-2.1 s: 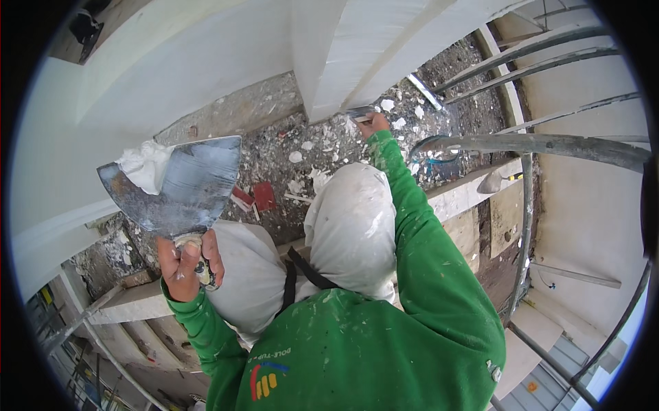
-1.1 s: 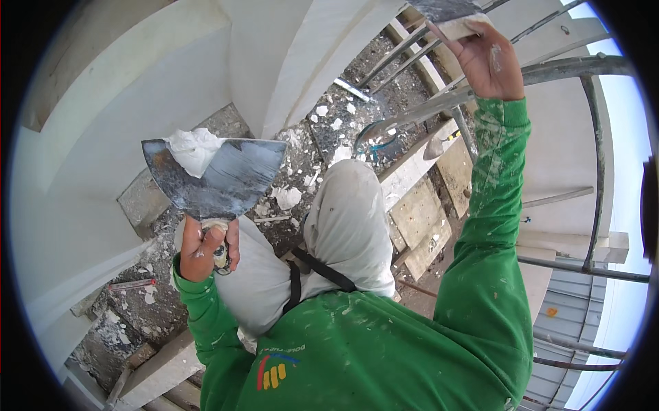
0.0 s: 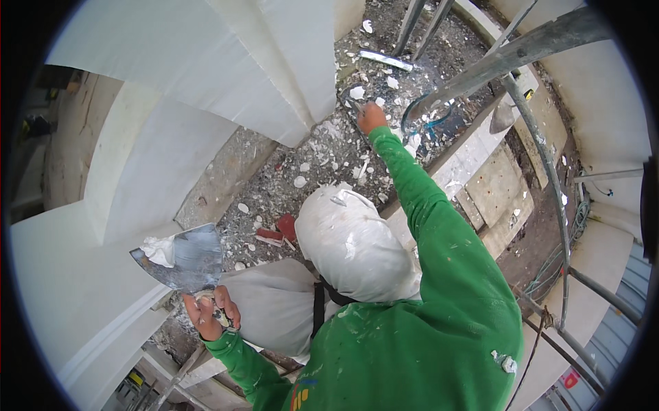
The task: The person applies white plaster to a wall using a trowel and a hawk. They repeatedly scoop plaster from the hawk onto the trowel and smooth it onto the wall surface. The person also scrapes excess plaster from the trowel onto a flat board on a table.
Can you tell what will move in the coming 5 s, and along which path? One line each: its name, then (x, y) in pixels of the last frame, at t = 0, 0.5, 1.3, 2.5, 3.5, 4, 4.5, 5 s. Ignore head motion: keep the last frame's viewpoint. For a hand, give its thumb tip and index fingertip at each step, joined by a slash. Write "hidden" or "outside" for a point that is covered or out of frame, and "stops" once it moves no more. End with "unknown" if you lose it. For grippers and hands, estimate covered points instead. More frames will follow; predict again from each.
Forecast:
wide putty knife with handle: (188, 267) (188, 266) (185, 264) (282, 278) (179, 243) (192, 244) (181, 256) (153, 269)
small rectangular steel scraper: (352, 106) (344, 107) (349, 93) (369, 222) (257, 191) (275, 295) (288, 205) (224, 343)
left hand: (201, 297)/(191, 274) (201, 296)/(198, 280) (201, 294)/(193, 273) (254, 310)/(272, 278) (200, 270)/(177, 258) (216, 284)/(218, 263) (207, 269)/(183, 252) (198, 295)/(197, 286)
right hand: (360, 113)/(362, 113) (352, 116)/(350, 114) (355, 100)/(350, 88) (353, 138)/(304, 171) (283, 195)/(268, 190) (315, 357)/(265, 312) (298, 222)/(285, 204) (255, 386)/(207, 343)

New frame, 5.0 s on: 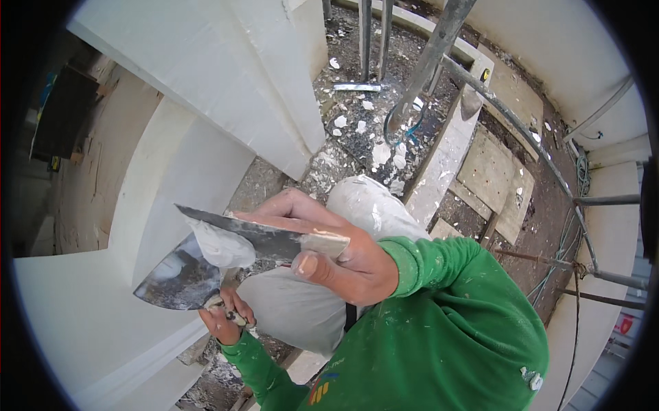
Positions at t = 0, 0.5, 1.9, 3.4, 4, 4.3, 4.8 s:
wide putty knife with handle: (187, 283) (197, 307) (217, 304) (206, 260) (205, 228) (205, 228) (198, 240)
small rectangular steel scraper: (266, 234) (275, 206) (294, 141) (305, 32) (256, 143) (222, 179) (332, 8)
left hand: (233, 301)/(230, 298) (233, 326)/(230, 313) (230, 334)/(212, 300) (227, 289)/(226, 266) (246, 263)/(242, 251) (251, 266)/(245, 249) (232, 265)/(220, 247)
right hand: (292, 279)/(251, 247) (290, 227)/(270, 209) (315, 157)/(269, 137) (336, 35)/(297, 19) (289, 161)/(246, 169) (270, 203)/(226, 212) (332, 13)/(332, 8)

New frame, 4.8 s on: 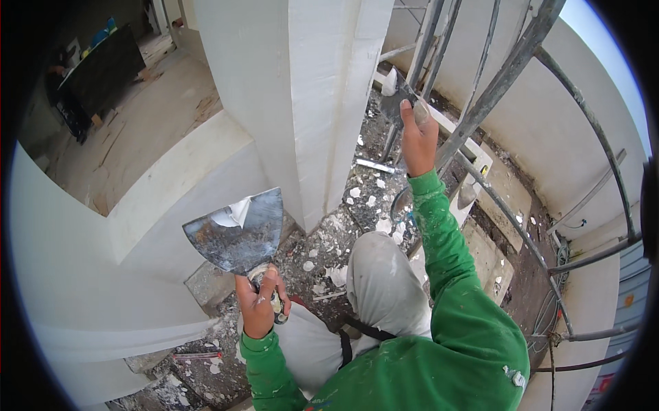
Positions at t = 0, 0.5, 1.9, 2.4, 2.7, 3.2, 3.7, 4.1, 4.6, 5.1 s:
wide putty knife with handle: (241, 239) (238, 237) (241, 237) (246, 237) (248, 236) (250, 235) (316, 230) (302, 198) (285, 233) (261, 234)
small rectangular steel scraper: (403, 100) (372, 73) (398, 60) (405, 60) (367, 58) (373, 51) (393, 157) (375, 193) (412, 83) (378, 80)
left hand: (267, 271)/(258, 253) (268, 266)/(259, 252) (269, 264)/(260, 252) (273, 264)/(266, 252) (274, 263)/(267, 251) (275, 263)/(269, 252) (297, 271)/(315, 244) (304, 249)/(295, 213) (284, 259)/(278, 223) (277, 253)/(273, 250)
right hand: (403, 103)/(401, 98) (365, 95)/(372, 72) (398, 77)/(387, 64) (401, 78)/(391, 64) (379, 87)/(359, 68) (387, 87)/(369, 52) (394, 183)/(391, 147) (384, 194)/(375, 182) (414, 104)/(411, 88) (382, 96)/(370, 88)

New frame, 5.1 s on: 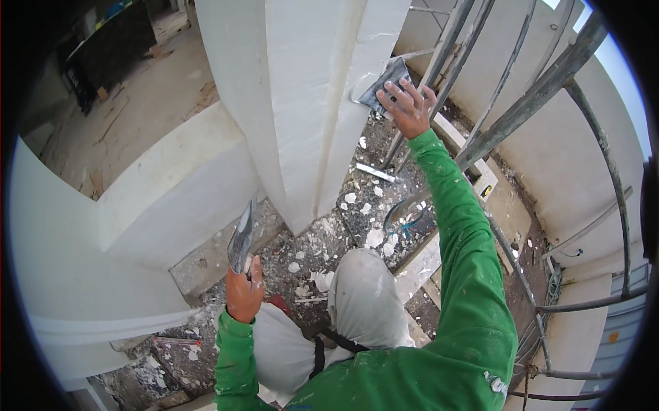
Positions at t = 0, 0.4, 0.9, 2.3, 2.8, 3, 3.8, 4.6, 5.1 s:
wide putty knife with handle: (242, 241) (244, 238) (233, 236) (286, 216) (265, 235) (257, 235) (259, 234) (293, 257) (209, 236)
small rectangular steel scraper: (386, 88) (401, 79) (420, 73) (342, 194) (393, 60) (385, 60) (382, 79) (347, 213) (343, 198)
left hand: (257, 263)/(253, 259) (258, 259)/(254, 252) (251, 262)/(248, 255) (292, 269)/(286, 254) (279, 269)/(275, 252) (272, 270)/(268, 253) (274, 268)/(271, 255) (282, 302)/(296, 276) (244, 280)/(238, 262)
right hand: (388, 106)/(376, 96) (404, 99)/(391, 88) (423, 110)/(416, 73) (369, 221)/(344, 216) (404, 87)/(393, 53) (387, 93)/(379, 57) (390, 110)/(372, 76) (383, 229)/(343, 212) (370, 218)/(342, 203)

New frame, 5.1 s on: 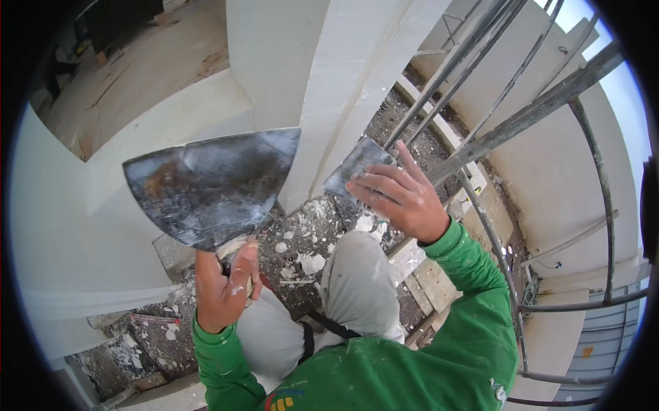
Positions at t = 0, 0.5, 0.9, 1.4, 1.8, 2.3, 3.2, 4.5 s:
wide putty knife with handle: (216, 195) (260, 212) (255, 212) (257, 215) (262, 218) (325, 246) (269, 225) (283, 300)
small rectangular steel scraper: (360, 171) (432, 43) (387, 103) (436, 53) (376, 129) (370, 231) (447, 55) (362, 241)
left hand: (251, 247)/(245, 228) (272, 248)/(268, 236) (272, 248)/(267, 247) (274, 250)/(267, 252) (278, 257)/(274, 240) (296, 282)/(315, 262) (274, 249)/(266, 219) outside/(283, 394)
right hand: (382, 195)/(361, 175) (438, 75)/(436, 38) (385, 123)/(381, 97) (433, 89)/(436, 53) (383, 150)/(376, 124) (383, 240)/(366, 218) (449, 81)/(448, 48) (388, 263)/(356, 237)

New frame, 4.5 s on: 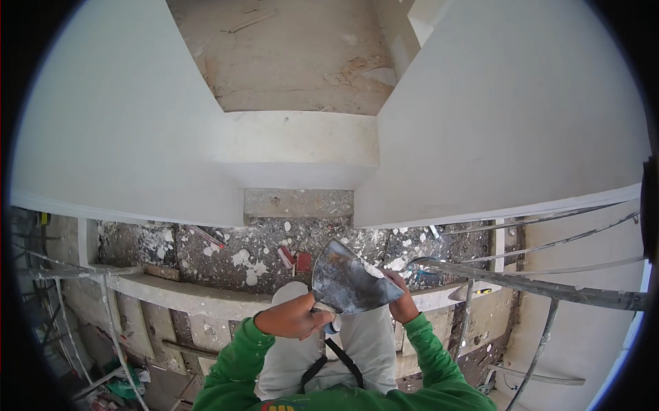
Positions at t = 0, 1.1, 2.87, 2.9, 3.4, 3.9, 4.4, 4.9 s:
wide putty knife with handle: (348, 285) outside outside outside outside outside outside outside
small rectangular steel scraper: (383, 275) (338, 54) outside outside outside outside outside outside
left hand: (326, 317)/(323, 314) outside outside outside outside outside outside outside
right hand: (387, 292)/(382, 272) (340, 49)/(343, 58) outside outside outside outside outside outside

